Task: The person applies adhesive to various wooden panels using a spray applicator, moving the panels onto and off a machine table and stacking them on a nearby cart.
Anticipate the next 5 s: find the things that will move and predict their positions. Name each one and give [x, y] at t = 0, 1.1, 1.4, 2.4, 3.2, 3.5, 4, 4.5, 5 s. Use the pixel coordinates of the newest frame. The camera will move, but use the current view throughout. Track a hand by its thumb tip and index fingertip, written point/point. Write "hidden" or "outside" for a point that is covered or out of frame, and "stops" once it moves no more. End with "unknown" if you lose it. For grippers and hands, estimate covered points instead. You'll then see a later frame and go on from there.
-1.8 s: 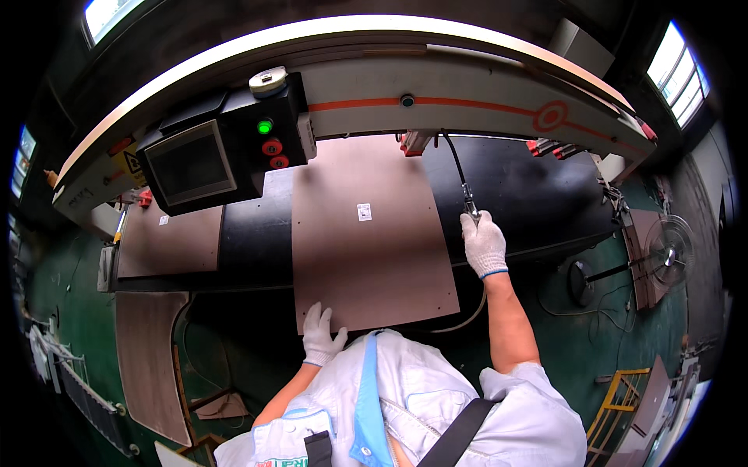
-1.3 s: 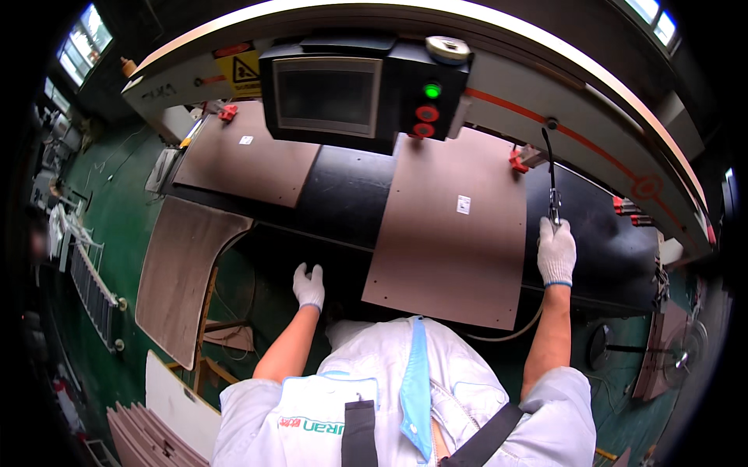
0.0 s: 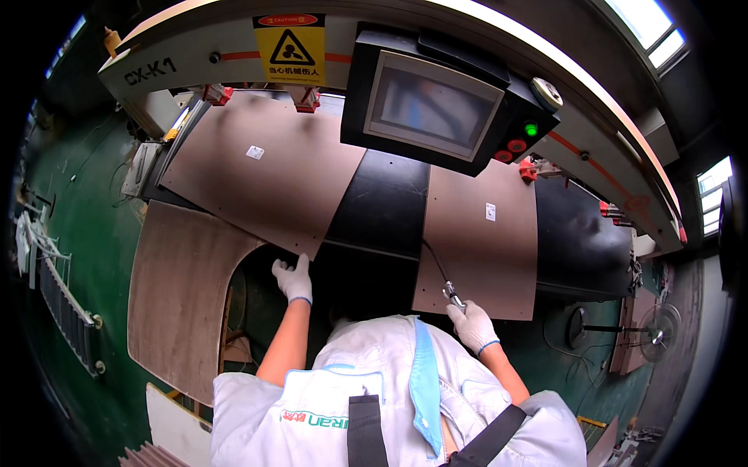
metal spray gun with long black nozzle: [450, 292] [379, 283] [382, 284] [444, 278] [457, 277] [492, 290] [474, 262] [473, 263] [503, 298]
brown wooden panel with white label: [263, 170] [235, 231] [237, 191] [234, 181] [239, 178] stops
left hand: [304, 252]/[282, 256] [242, 313]/[240, 316] [277, 270]/[281, 271] [262, 257]/[266, 260] [272, 245]/[256, 232] [274, 245]/[259, 236] stops
right hand: [452, 307]/[460, 313] [388, 297]/[398, 295] [387, 302]/[399, 299] [440, 292]/[443, 307] [459, 286]/[461, 305] [485, 295]/[477, 311] [467, 270]/[462, 289] [467, 271]/[461, 289] [496, 297]/[484, 310]

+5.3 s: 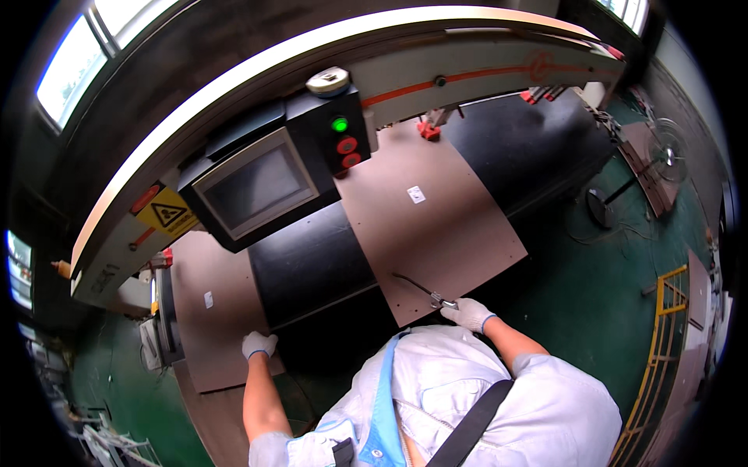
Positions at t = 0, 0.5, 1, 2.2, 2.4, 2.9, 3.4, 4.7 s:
metal spray gun with long black nozzle: [437, 300] [448, 302] [447, 318] [486, 348] [534, 301] [547, 249] [513, 226] [552, 188]
brown wooden panel with white label: [423, 216] [423, 216] [423, 216] [423, 216] [423, 216] [432, 219] [458, 252] [481, 215]
left hand: [274, 336]/[261, 339] [179, 252]/[161, 253] [147, 224]/[148, 234] [150, 230]/[152, 227] [230, 264]/[229, 259] [387, 296]/[392, 300] [439, 353]/[443, 355] [537, 268]/[534, 272]
right hand: [444, 312]/[454, 315] [451, 315]/[461, 317] [448, 334]/[458, 336] [488, 360]/[500, 362] [524, 310]/[523, 327] [545, 259]/[549, 273] [517, 235]/[515, 237] [558, 200]/[560, 206]

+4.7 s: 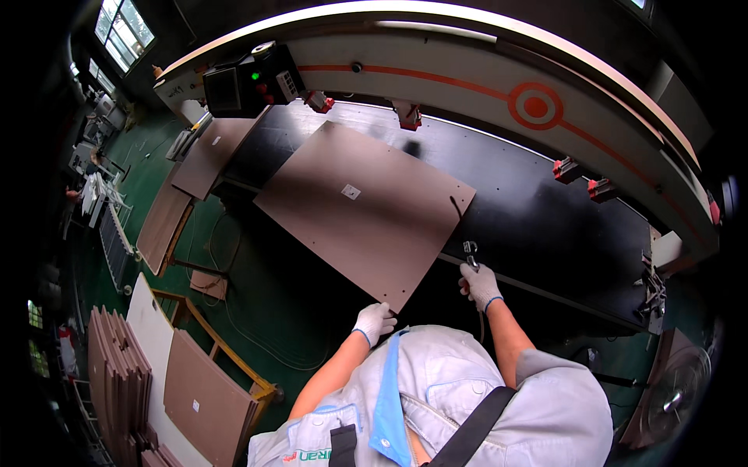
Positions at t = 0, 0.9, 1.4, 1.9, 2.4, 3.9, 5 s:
metal spray gun with long black nozzle: [470, 251] [460, 225] [424, 213] [390, 239] [308, 203] [293, 185] [280, 212]
brown wooden panel with white label: [365, 207] [374, 164] [352, 159] stops
left hand: [385, 303]/[389, 307] [329, 208]/[330, 217] [307, 185]/[310, 193] [293, 182]/[307, 187] [239, 179]/[256, 175] [204, 193]/[208, 205] [217, 203]/[214, 209]
right hand: [463, 267]/[465, 277] [441, 242]/[466, 233] [409, 225]/[437, 226] [388, 250]/[405, 250] [302, 211]/[322, 213] [289, 192]/[291, 206] [272, 217]/[290, 221]

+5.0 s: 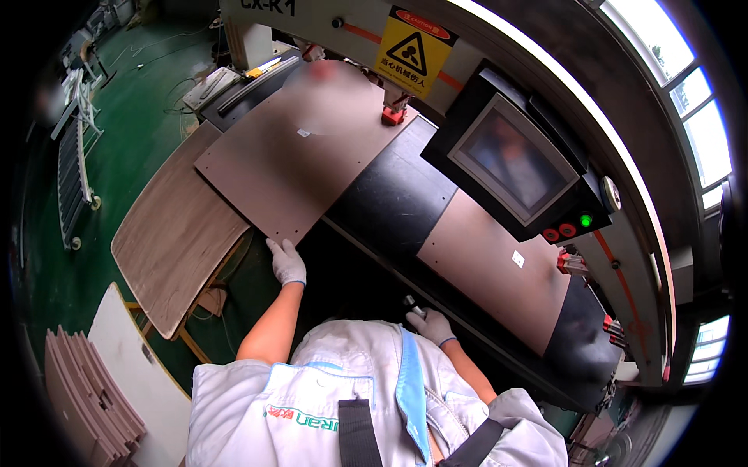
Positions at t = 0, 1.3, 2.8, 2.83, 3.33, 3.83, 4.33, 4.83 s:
metal spray gun with long black nozzle: [413, 305] [421, 315] [423, 295] [422, 293] [436, 286] [418, 290] [418, 303] [423, 318]
brown wooden panel with white label: [298, 152] [293, 147] [259, 234] [262, 230] [287, 199] [316, 150] [330, 124] [328, 127]
left hand: [285, 240]/[270, 239] [280, 239]/[270, 244] [247, 291]/[246, 289] [251, 290]/[250, 287] [281, 259]/[278, 254] [313, 223]/[284, 192] [331, 203]/[315, 162] unknown
right hand: [409, 315]/[419, 317] [417, 328]/[423, 333] [425, 310]/[435, 311] [423, 307]/[433, 309] [431, 300]/[435, 308] [418, 305]/[424, 310] [418, 318]/[425, 320] [422, 331]/[430, 334]

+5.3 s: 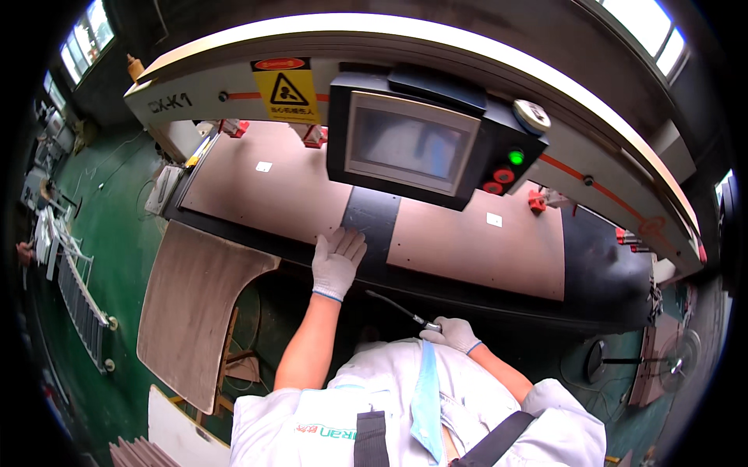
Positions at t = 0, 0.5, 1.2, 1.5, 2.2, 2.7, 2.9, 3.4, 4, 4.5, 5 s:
metal spray gun with long black nozzle: [422, 321] [453, 339] [515, 332] [523, 322] [524, 323] [522, 323] [501, 333] [511, 343] [499, 345] [511, 336] [483, 339]
left hand: [318, 234]/[342, 229] [349, 257]/[373, 242] [389, 333]/[389, 337] [363, 378]/[357, 386] [384, 367]/[377, 368] [384, 368]/[380, 370] [384, 370]/[379, 372] [385, 366]/[378, 367] [382, 370]/[377, 372] [384, 368]/[378, 369] [368, 350]/[361, 350]
right hand: [423, 335]/[436, 332] [455, 350]/[465, 348] [514, 339]/[514, 348] [516, 330]/[513, 339] [516, 329]/[517, 336] [512, 330]/[511, 339] [499, 340]/[502, 347] [504, 349]/[504, 358] [496, 353]/[498, 360] [504, 342]/[502, 351] [483, 348]/[488, 352]

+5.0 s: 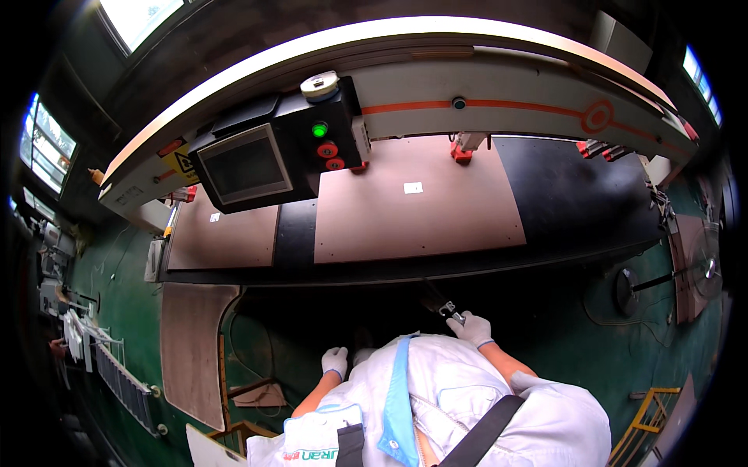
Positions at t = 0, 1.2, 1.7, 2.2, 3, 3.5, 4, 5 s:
metal spray gun with long black nozzle: [450, 311] [416, 332] [409, 335] [394, 334] [534, 272] [523, 206] [434, 322] outside
brown wooden panel with white label: [415, 198] [415, 198] [415, 198] [415, 198] [448, 227] [428, 293] [432, 455] outside
left hand: [343, 347]/[340, 348] [179, 164]/[175, 165] [179, 168]/[174, 165] [258, 225]/[261, 221] [388, 300]/[396, 307] [374, 390]/[383, 400] outside outside
right hand: [450, 320]/[463, 323] [406, 340]/[416, 351] [398, 343]/[411, 351] [392, 349]/[409, 353] [528, 286]/[536, 297] [520, 214]/[517, 224] [430, 332]/[442, 334] outside

